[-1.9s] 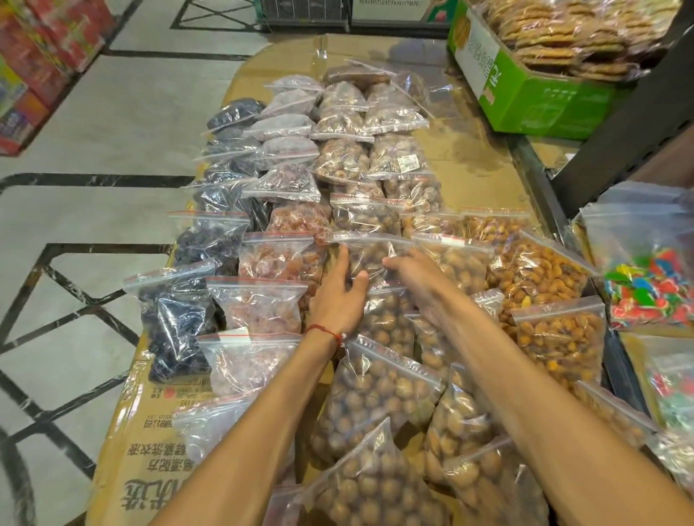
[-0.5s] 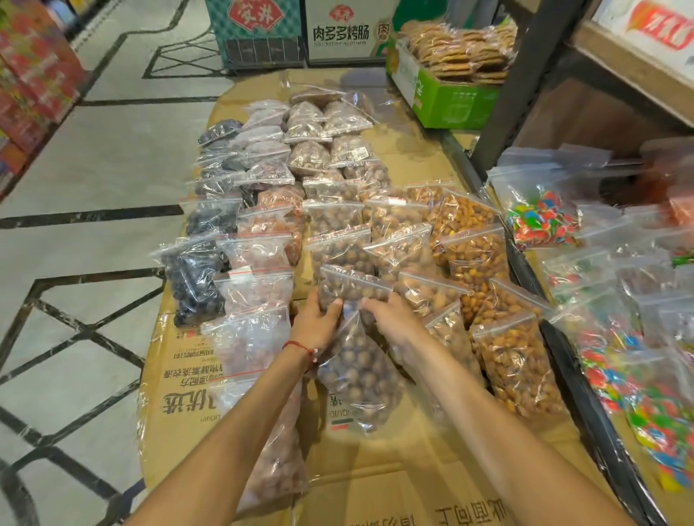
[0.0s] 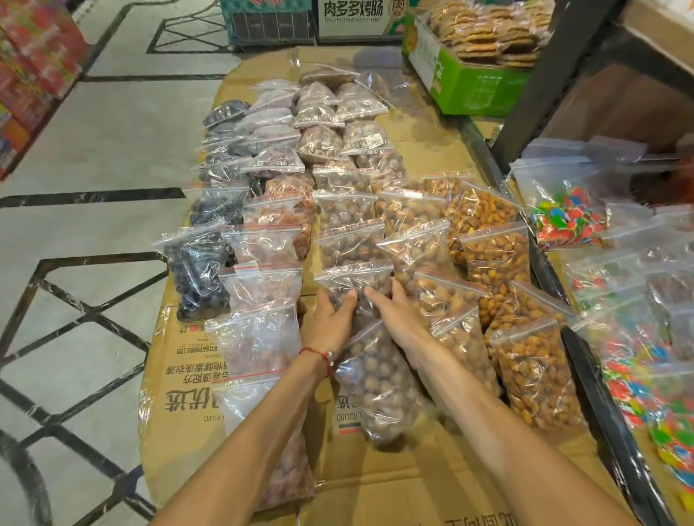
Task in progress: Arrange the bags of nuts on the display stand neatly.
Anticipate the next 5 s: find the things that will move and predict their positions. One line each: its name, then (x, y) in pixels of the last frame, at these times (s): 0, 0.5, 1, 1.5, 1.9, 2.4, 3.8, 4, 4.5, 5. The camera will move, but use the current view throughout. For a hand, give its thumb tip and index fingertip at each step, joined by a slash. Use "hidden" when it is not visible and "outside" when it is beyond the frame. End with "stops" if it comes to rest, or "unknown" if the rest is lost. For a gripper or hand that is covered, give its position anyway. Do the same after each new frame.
clear bag of round brown macadamias: (380, 382) (380, 382) (380, 382) (378, 389) (365, 381) (362, 366) (372, 371) (359, 379) stops
left hand: (358, 284)/(337, 290) (358, 282)/(345, 289) (352, 276)/(340, 276) (346, 336)/(325, 306) (368, 402)/(327, 367) (364, 389)/(323, 346) (359, 334)/(320, 300) (369, 350)/(360, 317) (418, 370)/(404, 322) (494, 320)/(462, 275)
right hand: (368, 282)/(391, 272) (354, 265)/(380, 269) (356, 262)/(382, 269) (363, 322)/(385, 299) (387, 380)/(395, 347) (388, 383)/(393, 352) (381, 362)/(394, 335) (409, 382)/(413, 350) (486, 377)/(493, 332) (531, 317)/(522, 276)

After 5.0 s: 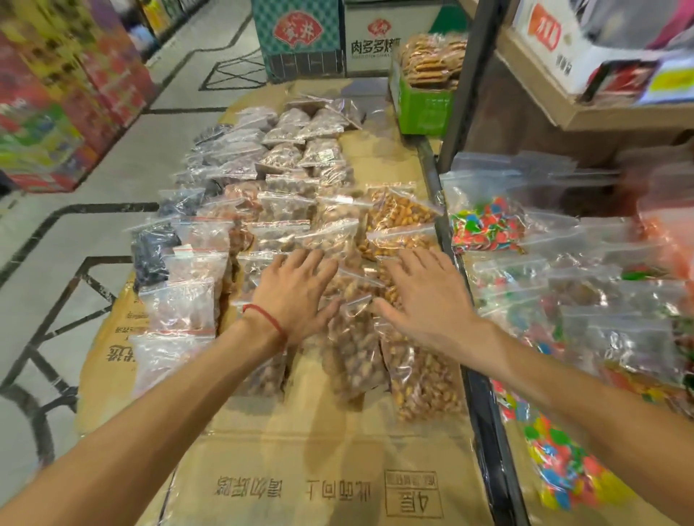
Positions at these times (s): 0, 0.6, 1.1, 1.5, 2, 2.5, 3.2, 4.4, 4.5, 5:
clear bag of tan pecans: (332, 239) (332, 239) (332, 239) (332, 239) (332, 239) (329, 246) (340, 248) (337, 250) (338, 249) (345, 252)
left hand: (341, 294)/(331, 258) (336, 215)/(325, 194) (332, 214)/(321, 215) (332, 213)/(328, 220) (336, 209)/(326, 212) (322, 258)/(310, 244) (334, 256)/(317, 247) (343, 251)/(310, 244) (342, 249)/(317, 245) (337, 249)/(322, 248)
right hand: (375, 294)/(393, 264) (346, 213)/(366, 198) (344, 206)/(347, 213) (338, 208)/(352, 204) (349, 210)/(347, 205) (348, 251)/(357, 241) (351, 255)/(352, 251) (352, 252)/(363, 239) (353, 253)/(364, 240) (356, 256)/(365, 245)

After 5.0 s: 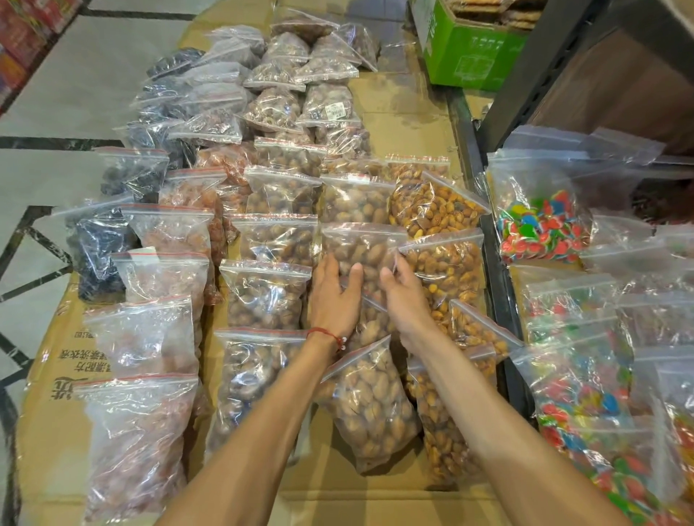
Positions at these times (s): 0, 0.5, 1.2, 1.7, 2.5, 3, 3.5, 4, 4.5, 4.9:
clear bag of tan pecans: (372, 323) (372, 323) (372, 323) (372, 323) (354, 318) (353, 321) (357, 317) (352, 309) (355, 304) (357, 305)
clear bag of tan pecans: (369, 401) (369, 401) (350, 377) (355, 377) (360, 380) (359, 387) (363, 387) (353, 383) (355, 376) (356, 377)
left hand: (359, 261)/(334, 250) (351, 277)/(323, 255) (351, 420)/(292, 374) (329, 385)/(313, 359) (348, 374)/(331, 351) (346, 376)/(337, 347) (356, 375)/(332, 331) (348, 367)/(323, 320) (349, 338)/(337, 314) (352, 337)/(345, 325)
right hand: (380, 265)/(389, 246) (386, 290)/(390, 263) (361, 403)/(387, 350) (360, 388)/(370, 374) (356, 367)/(378, 331) (354, 366)/(379, 339) (355, 366)/(386, 325) (350, 361)/(376, 318) (355, 329)/(354, 327) (362, 325)/(370, 321)

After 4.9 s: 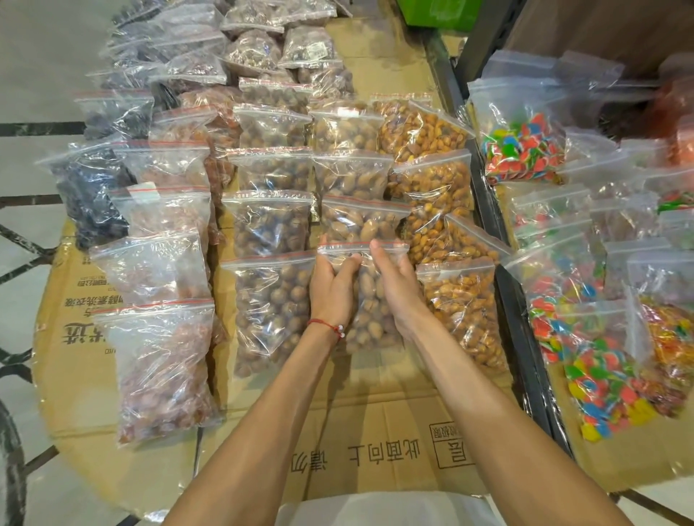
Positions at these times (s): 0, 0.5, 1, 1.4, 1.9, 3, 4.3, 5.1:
left hand: (359, 253)/(349, 248) (374, 272)/(321, 240) (456, 334)/(432, 286) (510, 335)/(480, 280) (487, 209)/(466, 152) (437, 150)/(412, 145) (436, 137)/(393, 137) (431, 140)/(413, 144)
right hand: (368, 237)/(372, 244) (385, 283)/(400, 259) (515, 339)/(510, 304) (569, 350)/(567, 299) (527, 215)/(536, 188) (448, 139)/(454, 142) (448, 138)/(457, 131) (443, 145)/(447, 137)

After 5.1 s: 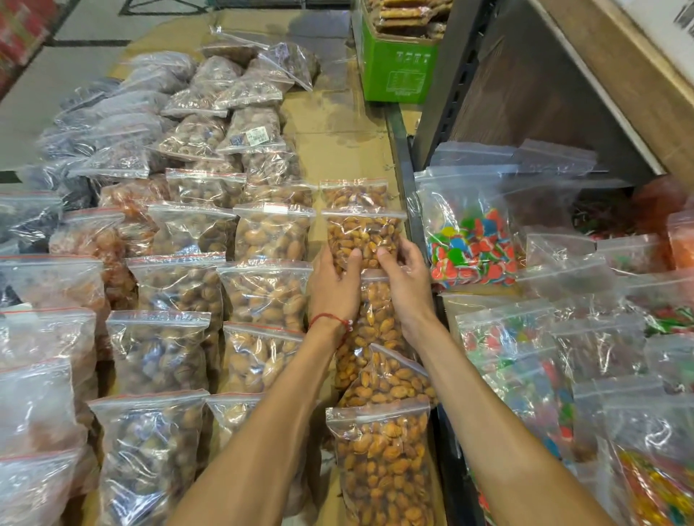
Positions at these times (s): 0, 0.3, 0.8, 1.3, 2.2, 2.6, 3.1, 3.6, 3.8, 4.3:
clear bag of orange-brown almonds: (388, 377) (388, 377) (388, 377) (395, 380) (372, 371) (374, 366) (375, 363) stops
clear bag of orange-brown almonds: (384, 464) (384, 464) (384, 464) (390, 468) (387, 441) (385, 441) (386, 441) (375, 438) stops
left hand: (359, 247)/(348, 243) (356, 245)/(344, 241) (368, 304)/(332, 269) (367, 434)/(336, 388) (379, 439)/(324, 385) (368, 454)/(327, 405) (378, 416)/(347, 381) (372, 395)/(343, 363) (363, 394)/(331, 356) (366, 390)/(344, 351)
right hand: (376, 249)/(387, 235) (376, 253)/(386, 240) (403, 314)/(413, 291) (418, 426)/(451, 380) (386, 434)/(418, 371) (395, 408)/(421, 365) (399, 396)/(421, 354) (381, 397)/(411, 353) (376, 393)/(405, 354) (381, 383)/(393, 355)

